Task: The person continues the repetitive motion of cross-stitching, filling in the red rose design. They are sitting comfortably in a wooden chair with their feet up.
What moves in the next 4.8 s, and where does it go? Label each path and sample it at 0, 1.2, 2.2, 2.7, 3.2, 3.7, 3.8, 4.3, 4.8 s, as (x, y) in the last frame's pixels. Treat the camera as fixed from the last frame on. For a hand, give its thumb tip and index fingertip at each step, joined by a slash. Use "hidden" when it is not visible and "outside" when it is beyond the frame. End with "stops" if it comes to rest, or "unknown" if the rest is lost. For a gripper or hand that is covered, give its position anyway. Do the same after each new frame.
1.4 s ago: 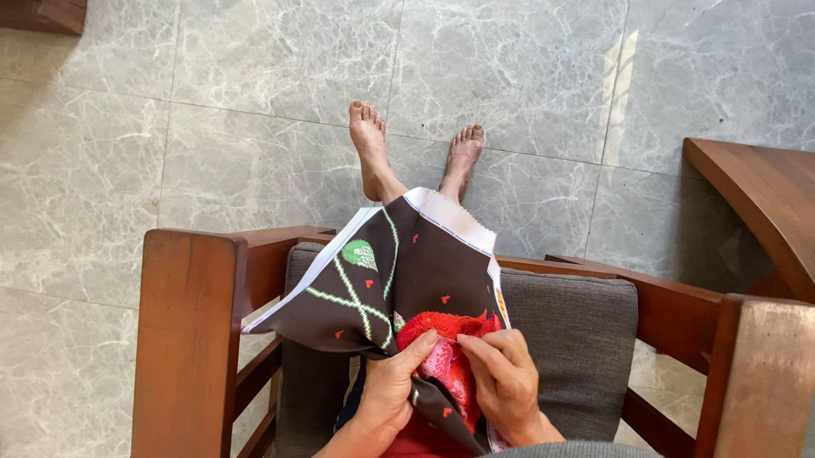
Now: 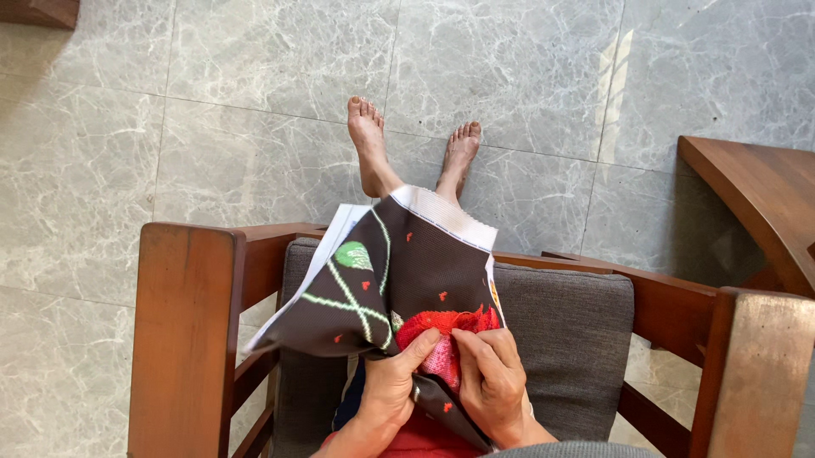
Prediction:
needle with red thread: (450, 333) (455, 341) (456, 346) (456, 344) (467, 345) (442, 335) (442, 317) (468, 253) (488, 230)
left hand: (437, 333)/(412, 302) (445, 335)/(443, 326) (449, 337)/(447, 328) (449, 336)/(442, 321) (460, 335)/(425, 308) (443, 330)/(434, 314) (445, 331)/(437, 335) (446, 327)/(435, 314) (448, 329)/(437, 308)
right hand: (462, 343)/(456, 330) (461, 354)/(456, 344) (463, 355)/(457, 349) (461, 354)/(459, 348) (471, 349)/(486, 348) (449, 335)/(448, 332) (446, 318)/(450, 325) (470, 251)/(476, 263) (489, 234)/(490, 245)

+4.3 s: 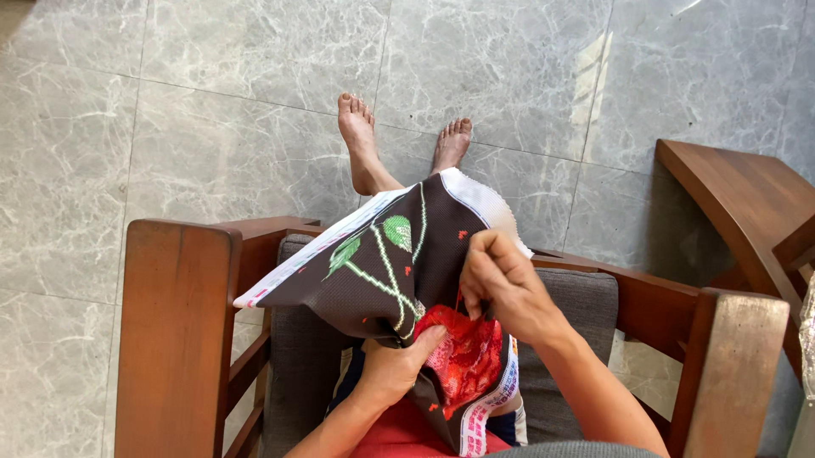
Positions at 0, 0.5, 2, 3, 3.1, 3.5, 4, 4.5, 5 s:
needle with red thread: (470, 256) (489, 233) (445, 327) (442, 328) (441, 328) (447, 331) (453, 340) (454, 343) (456, 347)
left hand: (442, 327)/(430, 314) (443, 328)/(432, 308) (430, 327)/(422, 316) (433, 331)/(424, 312) (433, 338)/(421, 316) (432, 332)/(423, 334) (438, 340)/(437, 327) (438, 344)/(439, 324) (447, 340)/(442, 322)
right hand: (473, 254)/(478, 266) (491, 237)/(491, 248) (466, 335)/(453, 326) (464, 335)/(450, 325) (460, 335)/(448, 327) (466, 337)/(453, 331) (471, 340)/(454, 336) (468, 341)/(457, 343) (458, 353)/(474, 342)

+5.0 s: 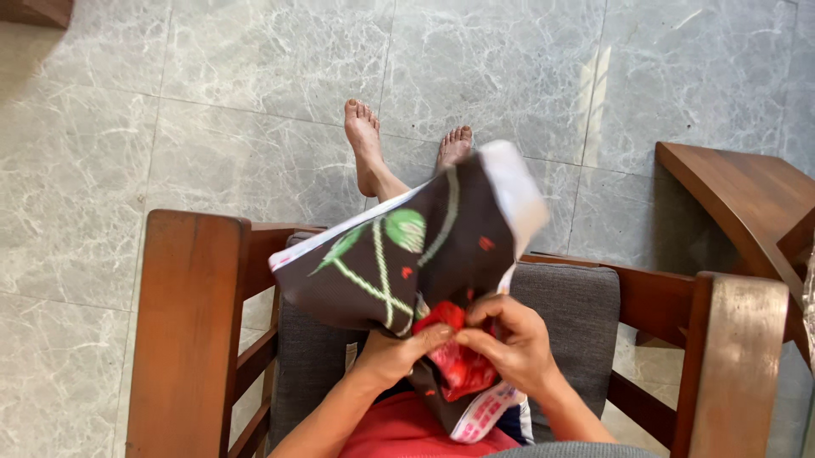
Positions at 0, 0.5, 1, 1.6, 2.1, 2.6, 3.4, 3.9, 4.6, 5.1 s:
dark cross-stitch fabric with red rose: (423, 280) (419, 284) (420, 285) (417, 284) (414, 291) (411, 294) stops
needle with red thread: (457, 329) (430, 376) (399, 423) (396, 437) (469, 406) (466, 405) (460, 376) (447, 378) (446, 341) (441, 337)
left hand: (449, 326)/(445, 310) (442, 330)/(424, 301) (437, 321)/(417, 292) (439, 325)/(420, 299) (428, 326)/(410, 302) (427, 330)/(402, 301) (427, 333)/(387, 293) (427, 329)/(395, 293) (430, 337)/(407, 302) (429, 335)/(408, 299)
right hand: (459, 335)/(475, 325) (438, 382)/(433, 371) (405, 420)/(405, 418) (405, 425)/(399, 425) (472, 411)/(472, 424) (468, 409)/(466, 412) (478, 372)/(464, 369) (459, 391)/(449, 379) (458, 353)/(451, 342) (454, 349)/(446, 336)

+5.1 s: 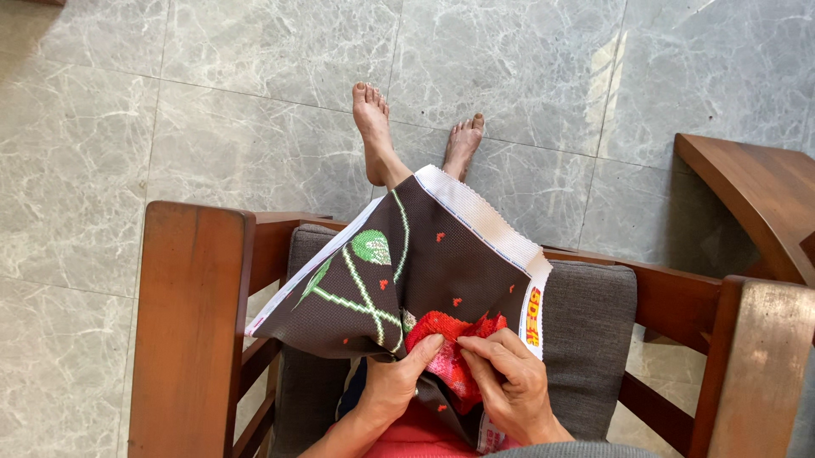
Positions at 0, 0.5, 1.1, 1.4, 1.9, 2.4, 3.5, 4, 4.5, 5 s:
needle with red thread: (453, 340) (454, 341) (458, 340) (458, 339) (457, 337) (454, 337) (457, 339) (459, 337) (443, 304) (444, 249)
left hand: (440, 336)/(418, 298) (441, 339)/(411, 296) (448, 336)/(433, 303) (450, 337)/(437, 300) (447, 334)/(432, 296) (446, 336)/(435, 299) (449, 340)/(442, 307) (454, 328)/(436, 301) (456, 329)/(440, 316) (463, 330)/(443, 316)
right hand: (466, 352)/(459, 339) (468, 353)/(460, 341) (472, 350)/(464, 339) (472, 346)/(464, 339) (472, 345)/(463, 336) (471, 344)/(459, 337) (466, 346)/(461, 342) (456, 346)/(472, 333) (449, 305)/(453, 309) (445, 250)/(449, 262)

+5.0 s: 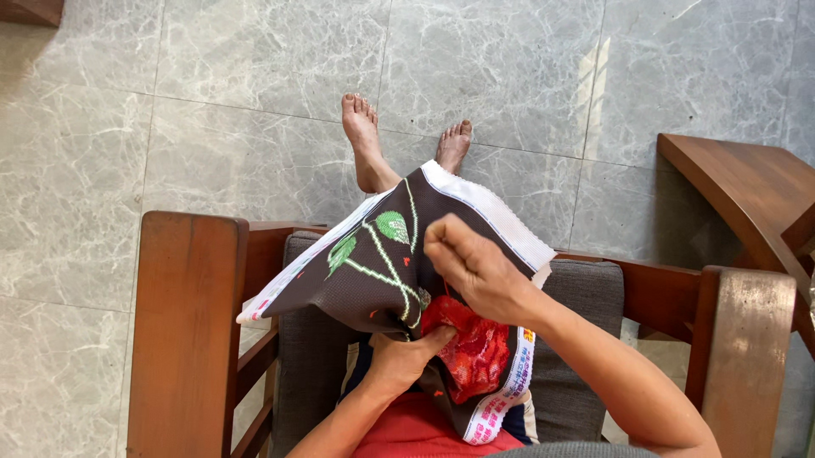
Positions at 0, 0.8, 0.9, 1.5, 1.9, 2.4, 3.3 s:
dark cross-stitch fabric with red rose: (415, 282) (416, 286) (413, 289) (408, 289) (406, 292) (407, 292) (420, 324)
needle with red thread: (429, 246) (458, 338) (454, 332) (447, 330) (448, 332) (448, 333) (462, 329)
left hand: (454, 326)/(435, 314) (440, 322)/(404, 282) (439, 325)/(414, 288) (435, 328)/(409, 292) (434, 328)/(419, 299) (435, 330)/(409, 296) (427, 425)/(426, 375)
right hand: (430, 246)/(435, 258) (475, 348)/(465, 340) (470, 346)/(463, 329) (466, 342)/(456, 326) (468, 343)/(456, 328) (469, 344)/(454, 329) (478, 344)/(468, 331)

